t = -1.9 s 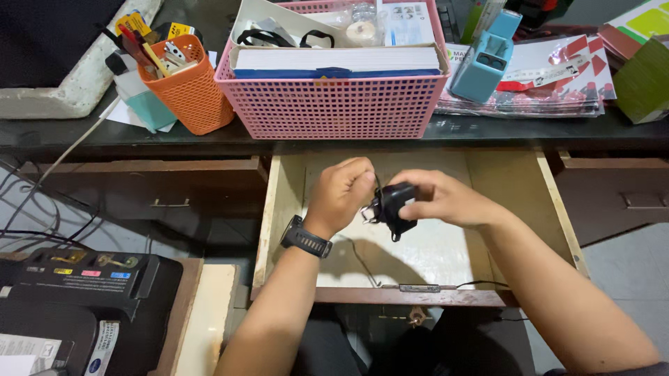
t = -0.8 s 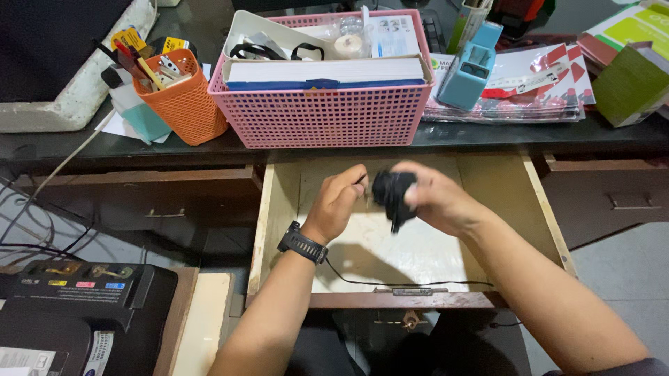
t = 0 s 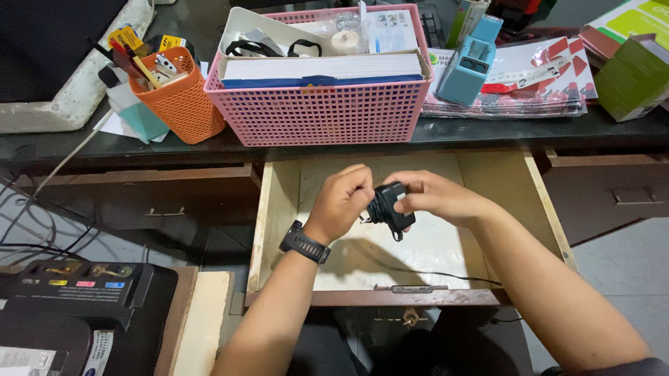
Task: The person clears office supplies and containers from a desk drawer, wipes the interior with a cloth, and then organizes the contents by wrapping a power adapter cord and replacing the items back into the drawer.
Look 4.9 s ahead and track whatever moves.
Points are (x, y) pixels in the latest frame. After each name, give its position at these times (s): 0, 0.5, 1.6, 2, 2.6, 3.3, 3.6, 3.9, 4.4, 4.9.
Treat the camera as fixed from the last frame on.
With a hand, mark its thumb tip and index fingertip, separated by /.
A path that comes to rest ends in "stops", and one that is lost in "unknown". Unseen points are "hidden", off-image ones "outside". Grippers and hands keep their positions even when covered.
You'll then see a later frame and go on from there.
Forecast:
black power adapter with cord: (390, 206) (405, 155) (393, 183) (406, 153) (410, 174) (403, 140) (404, 154) (395, 184) (411, 151) (398, 200)
left hand: (369, 190)/(361, 194) (379, 195)/(377, 194) (363, 179)/(369, 181) (386, 197)/(387, 193) (384, 146)/(374, 156) (396, 170)/(386, 168) (393, 188)/(389, 188) (374, 153)/(375, 164) (388, 186)/(387, 187) (376, 169)/(374, 177)
right hand: (398, 207)/(384, 200) (414, 159)/(398, 145) (403, 182)/(382, 181) (413, 157)/(409, 147) (421, 180)/(398, 160) (412, 135)/(406, 110) (413, 147)/(399, 133) (407, 196)/(385, 177) (416, 152)/(413, 136) (409, 207)/(389, 190)

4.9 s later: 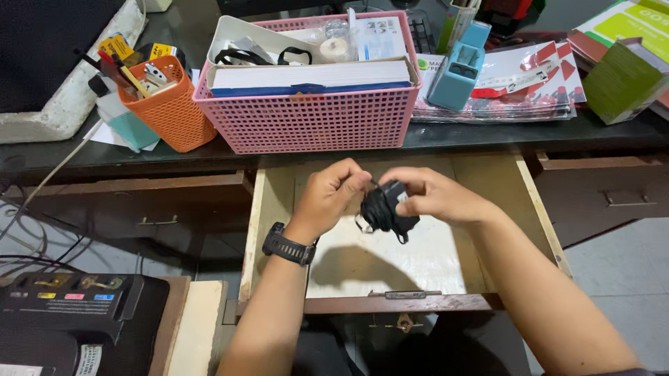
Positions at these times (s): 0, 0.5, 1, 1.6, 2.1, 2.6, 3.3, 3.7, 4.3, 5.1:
black power adapter with cord: (388, 207) (418, 138) (389, 196) (398, 158) (395, 169) (390, 181) (377, 193) (372, 190) stops
left hand: (365, 176)/(365, 183) (383, 193)/(373, 196) (360, 173)/(363, 180) (373, 177)/(366, 171) (377, 183)/(377, 173) (386, 189)/(378, 161) (375, 190)/(377, 169) (390, 193)/(371, 163) (358, 180)/(362, 167) (361, 174)/(358, 161)
right hand: (399, 214)/(380, 197) (423, 142)/(427, 120) (399, 201)/(377, 185) (403, 163)/(406, 137) (412, 164)/(390, 147) (402, 169)/(374, 169) (365, 211)/(376, 193) (391, 182)/(391, 178) (396, 181)/(394, 169) (387, 186)/(385, 173)

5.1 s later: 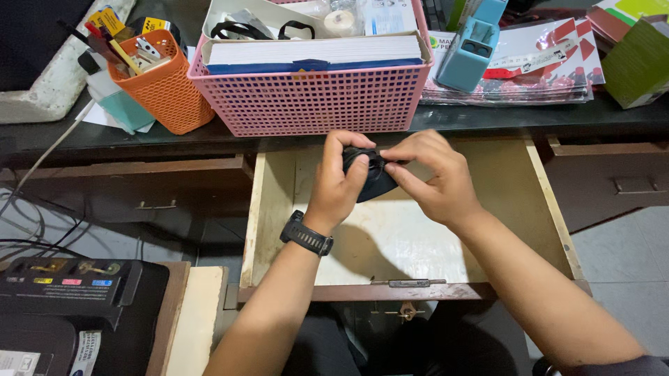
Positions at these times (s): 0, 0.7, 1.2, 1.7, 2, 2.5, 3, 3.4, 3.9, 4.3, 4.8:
black power adapter with cord: (369, 173) (372, 162) (381, 160) (390, 165) (391, 167) (389, 165) (386, 167) (383, 173) (382, 178) (389, 162) outside
left hand: (364, 156)/(360, 142) (370, 157)/(360, 140) (370, 158)/(364, 144) (375, 159)/(372, 150) (375, 160)/(376, 150) (381, 161)/(382, 138) (375, 154)/(376, 137) (376, 159)/(380, 144) (377, 155)/(386, 140) (338, 132)/(338, 107) (364, 149)/(365, 136)
right hand: (391, 169)/(390, 155) (384, 157)/(369, 144) (381, 165)/(391, 132) (387, 158)/(391, 145) (388, 160)/(389, 146) (392, 156)/(397, 143) (398, 160)/(397, 141) (390, 155)/(379, 141) (387, 159)/(378, 147) (403, 136)/(377, 137) outside

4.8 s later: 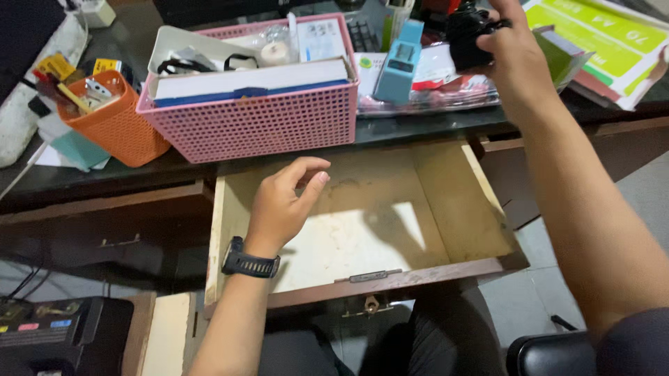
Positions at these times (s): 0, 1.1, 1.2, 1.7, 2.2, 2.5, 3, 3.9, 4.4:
black power adapter with cord: (470, 38) (450, 41) (463, 37) (463, 37) (470, 43) (466, 44) (425, 32) (440, 63) (440, 63)
pack of red and white envelopes: (431, 80) (431, 80) (431, 80) (431, 80) (495, 65) (506, 60) (638, 13) (656, 90) (361, 184)
light blue plastic holder: (398, 66) (398, 66) (398, 66) (398, 66) (407, 55) (407, 56) (383, 49) (398, 83) (398, 83)
left hand: (324, 176)/(325, 165) (384, 195)/(383, 182) (394, 191)/(393, 179) (457, 107)/(465, 70) (462, 101)/(476, 62) (461, 93)/(468, 69) (420, 65)/(437, 45) (397, 116)/(424, 102) (325, 187)/(325, 183)
right hand: (490, 44)/outside (430, 86)/(435, 21) (431, 85)/(439, 13) (489, 77)/(517, 50) (483, 64)/(478, 79) (488, 66)/(478, 67) (581, 27)/(574, 14) (650, 101)/outside (399, 179)/(397, 184)

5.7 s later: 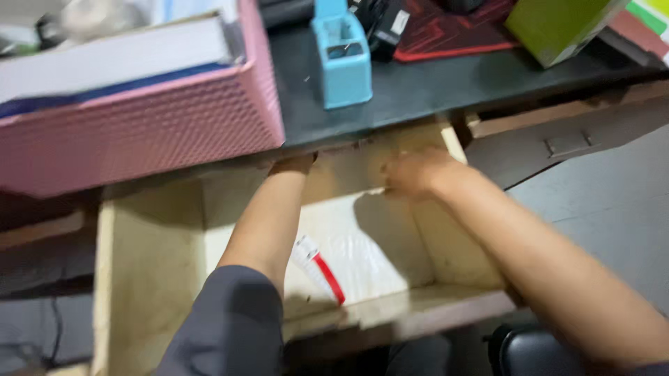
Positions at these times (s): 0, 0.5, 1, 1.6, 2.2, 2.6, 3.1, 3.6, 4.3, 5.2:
pack of red and white envelopes: (340, 151) (358, 170) (301, 256) (277, 264) (273, 258) (266, 257) (298, 226) (315, 205) (401, 230) (388, 256)
red and white measuring tape strip: (318, 266) (318, 266) (318, 266) (318, 266) (318, 266) (318, 266) (318, 266) (318, 266) (318, 266) (348, 233)
left hand: (322, 133)/(315, 121) (324, 148)/(325, 129) (298, 208)/(292, 173) (297, 202)/(293, 161) (296, 194)/(300, 168) (299, 198)/(299, 182) (280, 225)/(283, 196) (298, 188)/(292, 174) (393, 241)/(396, 242) (316, 245)/(316, 233)
right hand: (388, 187)/(394, 178) (375, 187)/(387, 179) (325, 227)/(305, 165) (316, 239)/(287, 203) (319, 246)/(290, 194) (314, 236)/(302, 187) (350, 188)/(352, 168) (369, 210)/(369, 193) (387, 148)/(390, 146) (360, 196)/(369, 180)

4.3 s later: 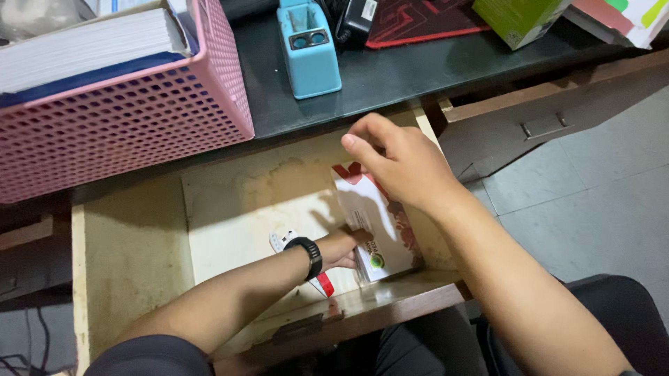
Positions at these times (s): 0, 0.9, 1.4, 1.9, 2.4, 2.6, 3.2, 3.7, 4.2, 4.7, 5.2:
pack of red and white envelopes: (376, 221) (360, 260) stops
red and white measuring tape strip: (314, 272) (325, 224) (291, 189) (303, 172) (304, 185) (306, 184) (279, 195) (272, 218) (197, 213) (181, 227) (215, 263)
orange mesh pen holder: outside outside outside outside outside outside outside outside outside outside (68, 373)
left hand: (373, 234)/(377, 234) (293, 242)/(294, 230) (283, 212)/(284, 189) (253, 199)/(263, 211) (268, 212)/(253, 218) (283, 214)/(264, 213) (279, 221)/(260, 188) (249, 216)/(233, 205) outside outside outside
right hand: (348, 139)/(354, 137) (329, 190)/(341, 173) (316, 192)/(315, 199) (318, 181)/(338, 187) (313, 186)/(316, 173) (291, 195)/(289, 187) (288, 199)/(285, 197) (270, 218)/(265, 213) (178, 228)/(151, 228) (130, 227)/(137, 247) (133, 290)/(92, 242)

